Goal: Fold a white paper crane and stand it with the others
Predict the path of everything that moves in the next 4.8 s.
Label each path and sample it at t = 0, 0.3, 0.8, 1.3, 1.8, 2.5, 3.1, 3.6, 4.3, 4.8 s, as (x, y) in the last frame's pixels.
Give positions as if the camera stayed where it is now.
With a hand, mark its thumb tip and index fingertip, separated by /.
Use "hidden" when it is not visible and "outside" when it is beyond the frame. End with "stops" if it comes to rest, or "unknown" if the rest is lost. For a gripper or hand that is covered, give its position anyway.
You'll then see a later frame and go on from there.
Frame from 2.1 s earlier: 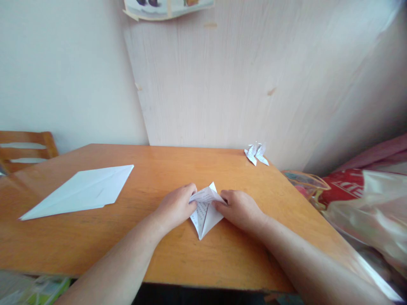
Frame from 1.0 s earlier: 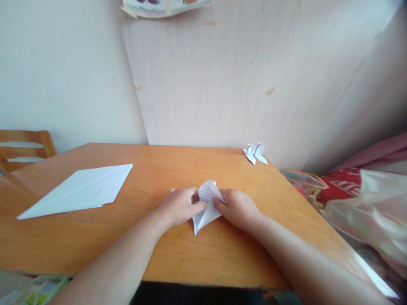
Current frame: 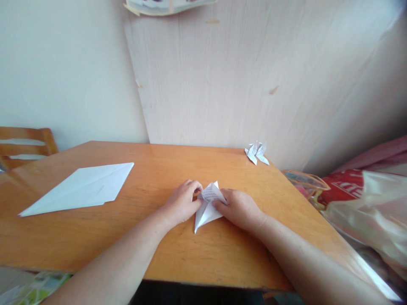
partly folded white origami paper: (209, 207) (209, 208) (212, 210) (212, 210) (213, 210) (218, 209) (215, 206) (215, 204) (217, 198) (216, 200)
left hand: (199, 199)/(202, 196) (199, 199)/(201, 200) (199, 201)/(203, 201) (200, 201)/(203, 201) (202, 202)/(203, 202) (208, 205)/(204, 201) (208, 204)/(205, 194) (211, 206)/(203, 196) (212, 208)/(209, 201) (210, 212)/(208, 203)
right hand: (217, 202)/(219, 205) (217, 207)/(221, 208) (233, 207)/(233, 212) (233, 210)/(229, 212) (224, 208)/(235, 215) (226, 205)/(231, 211) (224, 197)/(225, 212) (220, 205)/(227, 209) (217, 208)/(220, 208) (222, 181)/(227, 188)

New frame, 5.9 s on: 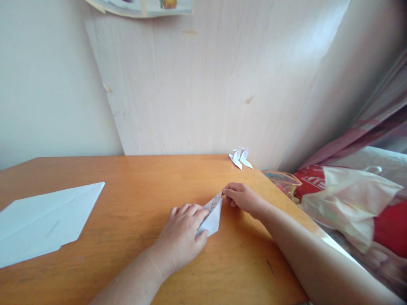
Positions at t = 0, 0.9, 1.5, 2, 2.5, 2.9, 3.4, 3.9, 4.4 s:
partly folded white origami paper: (212, 215) (213, 217) (214, 216) (213, 215) (213, 218) (213, 227) (210, 232) (208, 238) (208, 242)
left hand: (205, 232)/(212, 217) (205, 231)/(210, 216) (206, 231)/(211, 217) (206, 232)/(210, 219) (197, 225)/(207, 220) (194, 216)/(200, 214) (195, 213)/(197, 217) (197, 220)/(205, 216) (198, 219)/(200, 220)
right hand: (223, 190)/(224, 197) (218, 199)/(220, 198) (226, 205)/(228, 207) (219, 190)/(223, 196) (224, 205)/(226, 207) (229, 226)/(232, 228) (221, 221)/(217, 223) (212, 199)/(210, 196) (205, 205)/(203, 197)

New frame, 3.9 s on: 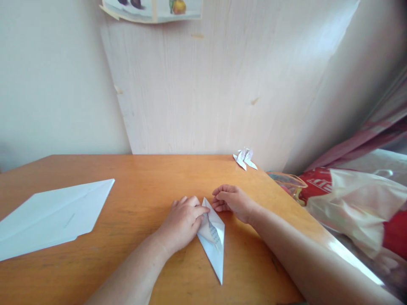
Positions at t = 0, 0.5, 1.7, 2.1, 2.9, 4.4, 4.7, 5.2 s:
partly folded white origami paper: (213, 235) (213, 239) (213, 243) (214, 245) (219, 250) stops
left hand: (203, 217)/(211, 213) (204, 216)/(205, 217) (203, 237)/(212, 237) (206, 256)/(214, 237) (208, 255)/(216, 269) (221, 246)/(218, 240) (221, 247)/(217, 244) (223, 252)/(219, 248)
right hand: (217, 198)/(215, 194) (210, 203)/(208, 195) (213, 220)/(198, 214) (215, 219)/(199, 215) (208, 224)/(200, 224) (209, 222)/(202, 220) (210, 221)/(201, 219) (211, 219)/(201, 218)

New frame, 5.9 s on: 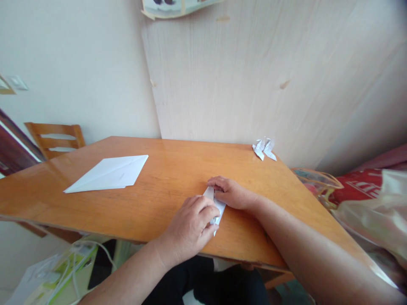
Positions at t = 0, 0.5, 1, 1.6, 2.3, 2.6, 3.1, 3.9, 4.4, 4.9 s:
left hand: (213, 225)/(218, 219) (207, 223)/(214, 223) (201, 200)/(210, 199) (206, 207)/(212, 213) (211, 202)/(220, 208) (209, 201)/(218, 206) (212, 201)/(218, 207) (212, 201)/(217, 204) (218, 201)/(225, 199) (219, 200)/(224, 201)
right hand: (217, 194)/(207, 189) (217, 194)/(207, 188) (217, 193)/(207, 189) (218, 196)/(207, 189) (216, 195)/(206, 189) (219, 189)/(209, 185) (220, 189)/(216, 192) (220, 221)/(220, 216) (227, 206)/(228, 208) (228, 210)/(227, 206)

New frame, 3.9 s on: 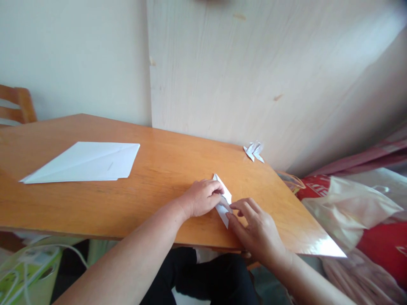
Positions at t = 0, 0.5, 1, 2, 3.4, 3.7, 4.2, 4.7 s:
partly folded white origami paper: (224, 202) (227, 201) (227, 199) (226, 201) (226, 201) (226, 201) (226, 200) (228, 193)
left hand: (220, 197)/(224, 199) (227, 196)/(233, 194) (228, 196)/(232, 197) (233, 197)/(234, 191) (232, 197)/(234, 194) (232, 198)/(235, 194) (232, 197)/(235, 195) (233, 199)/(233, 197)
right hand: (231, 215)/(229, 211) (238, 202)/(237, 203) (237, 205)/(236, 202) (237, 198)/(236, 199) (235, 200)/(234, 200) (236, 200)/(234, 200) (235, 201)/(232, 200) (236, 201)/(234, 197)

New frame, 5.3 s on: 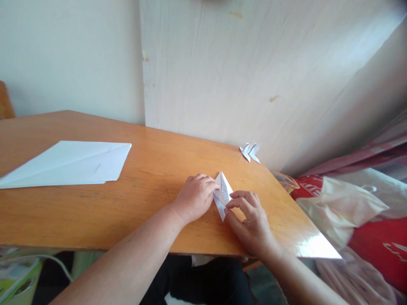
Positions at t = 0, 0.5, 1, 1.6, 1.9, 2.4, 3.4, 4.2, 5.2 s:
left hand: (213, 191)/(220, 192) (217, 198)/(219, 200) (220, 205)/(220, 199) (221, 209)/(221, 199) (223, 210)/(221, 198) (222, 214)/(221, 198) (208, 193)/(217, 189) (217, 196)/(218, 197) (221, 205)/(218, 197)
right hand: (231, 210)/(228, 210) (228, 215)/(223, 218) (237, 216)/(229, 210) (236, 216)/(226, 217) (235, 217)/(224, 215) (236, 218)/(224, 216) (223, 227)/(221, 218) (224, 227)/(221, 214) (238, 217)/(231, 209)

